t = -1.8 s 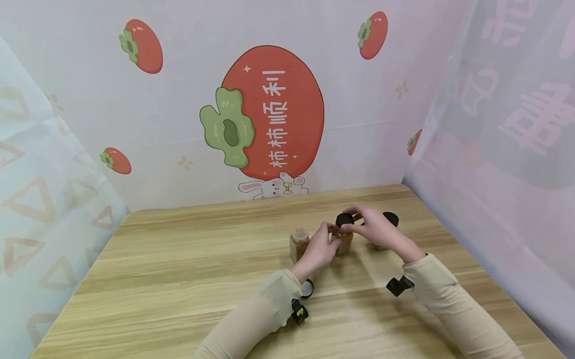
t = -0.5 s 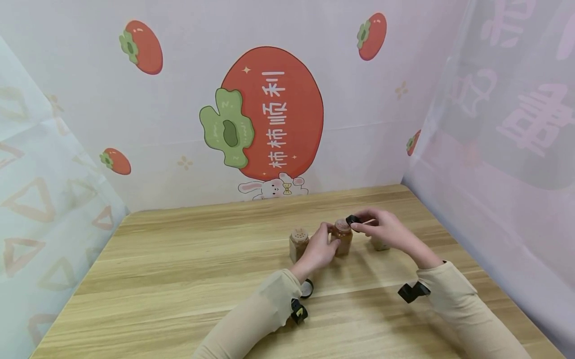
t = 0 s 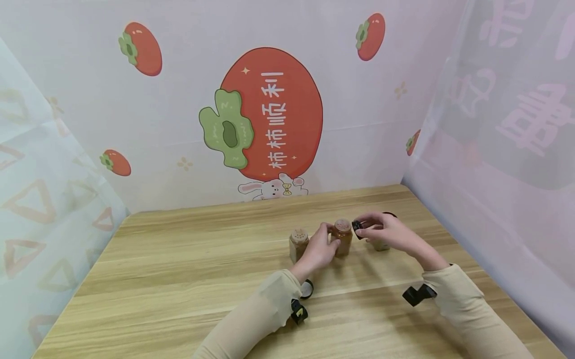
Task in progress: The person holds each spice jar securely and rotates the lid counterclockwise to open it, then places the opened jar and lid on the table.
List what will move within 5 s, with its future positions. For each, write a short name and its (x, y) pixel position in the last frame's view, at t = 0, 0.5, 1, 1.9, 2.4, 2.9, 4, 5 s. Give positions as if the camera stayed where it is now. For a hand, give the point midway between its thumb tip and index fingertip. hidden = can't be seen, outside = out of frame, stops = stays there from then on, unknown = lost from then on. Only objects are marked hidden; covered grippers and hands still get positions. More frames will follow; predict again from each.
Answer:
black jar lid with white liner: (358, 228) (360, 239) (358, 248) (353, 265) (351, 270) (350, 275) (349, 279) (353, 281)
right hand: (357, 228) (359, 238) (359, 249) (354, 269) (352, 274) (350, 281) (349, 285) (376, 257)

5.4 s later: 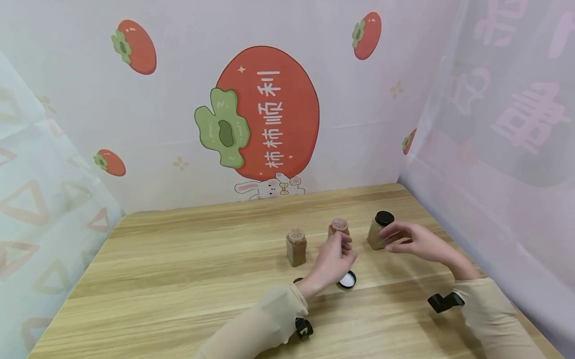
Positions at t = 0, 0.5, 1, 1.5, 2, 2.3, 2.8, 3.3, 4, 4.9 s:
left hand: (356, 248) (368, 244) (378, 236) (379, 230) stops
right hand: (385, 244) (396, 229) (398, 218) (393, 217) (391, 217) stops

